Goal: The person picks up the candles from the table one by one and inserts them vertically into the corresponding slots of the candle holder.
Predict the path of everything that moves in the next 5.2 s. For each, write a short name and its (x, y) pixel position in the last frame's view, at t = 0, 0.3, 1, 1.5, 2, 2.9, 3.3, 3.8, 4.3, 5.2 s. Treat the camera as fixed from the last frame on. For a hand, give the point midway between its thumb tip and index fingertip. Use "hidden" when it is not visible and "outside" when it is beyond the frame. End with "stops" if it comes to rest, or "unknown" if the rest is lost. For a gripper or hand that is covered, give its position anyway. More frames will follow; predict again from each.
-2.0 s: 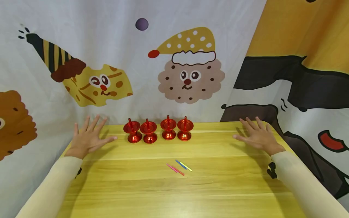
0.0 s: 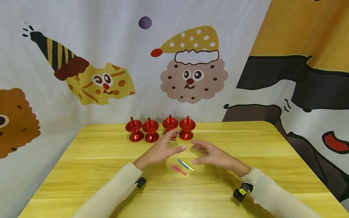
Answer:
red metal candle holder: (187, 129) (187, 129) (188, 128) (188, 128) (189, 131) (190, 140) (191, 142) (192, 144) (193, 144) hidden
yellow candle: (188, 166) (188, 166) (188, 166) (187, 165) (188, 165) (196, 166) (204, 149) (203, 136) (200, 129) (198, 126)
left hand: (183, 138) (187, 132) (189, 127) (188, 123) (189, 125) (191, 134) (192, 137) (193, 138) (194, 139) unknown
right hand: (193, 152) (189, 160) (189, 167) (192, 167) (195, 167) (203, 171) (208, 157) (203, 145) (200, 135) (198, 131)

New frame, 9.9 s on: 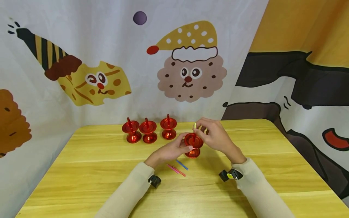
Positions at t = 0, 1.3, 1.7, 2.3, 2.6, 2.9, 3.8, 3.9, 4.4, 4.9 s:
red metal candle holder: (193, 145) (194, 145) (199, 144) (209, 143) (210, 142) (213, 140) stops
red metal candle holder: (168, 128) (170, 128) (170, 127) (170, 128) (171, 129) (173, 131) (176, 136) (176, 136) (177, 137) (177, 138)
yellow candle: (195, 127) (195, 128) (202, 127) (214, 126) stops
left hand: (193, 140) (170, 121) (169, 121) (170, 122) (171, 123) (173, 125) (177, 128) (177, 128) (177, 130) (178, 132)
right hand: (195, 132) (191, 142) (196, 141) (208, 139) (215, 135) (226, 130) (186, 160) (185, 162) (185, 166) (184, 169)

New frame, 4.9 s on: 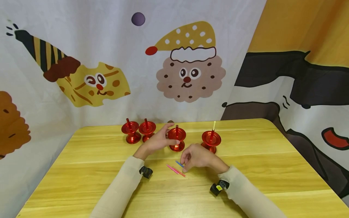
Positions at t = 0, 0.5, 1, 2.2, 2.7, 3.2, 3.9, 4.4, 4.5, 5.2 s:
red metal candle holder: (177, 139) (176, 139) (178, 139) (183, 142) (186, 144) stops
blue candle: (180, 164) (180, 165) (183, 165) (188, 129) (190, 126) stops
left hand: (177, 132) (178, 133) (179, 134) (183, 138) (187, 139) stops
right hand: (183, 169) (184, 170) (188, 168) (189, 133) (189, 129) stops

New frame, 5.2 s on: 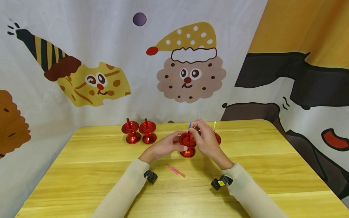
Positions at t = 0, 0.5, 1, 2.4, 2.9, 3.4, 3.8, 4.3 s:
red metal candle holder: (188, 145) (188, 144) (188, 145) (195, 142) stops
left hand: (188, 140) (189, 140) (189, 140) (192, 143) (181, 131) (155, 131) (146, 126) (148, 126)
right hand: (191, 130) (190, 130) (193, 125) (182, 174) stops

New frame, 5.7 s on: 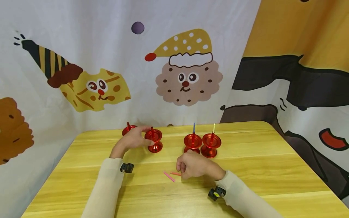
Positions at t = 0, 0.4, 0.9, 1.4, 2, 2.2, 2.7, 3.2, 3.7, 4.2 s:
red metal candle holder: (154, 140) (155, 140) (157, 140) (162, 142) (167, 143) (168, 143) stops
orange-red candle: (176, 174) (175, 170) (173, 168) (171, 160) (174, 143) (176, 140) (175, 130) (171, 127) stops
left hand: (153, 136) (154, 136) (156, 136) (162, 137) (167, 138) (169, 138) (171, 139) stops
right hand: (183, 175) (181, 175) (178, 174) (174, 166) (176, 150) (177, 146) (174, 134) (171, 128) (171, 131) (170, 128)

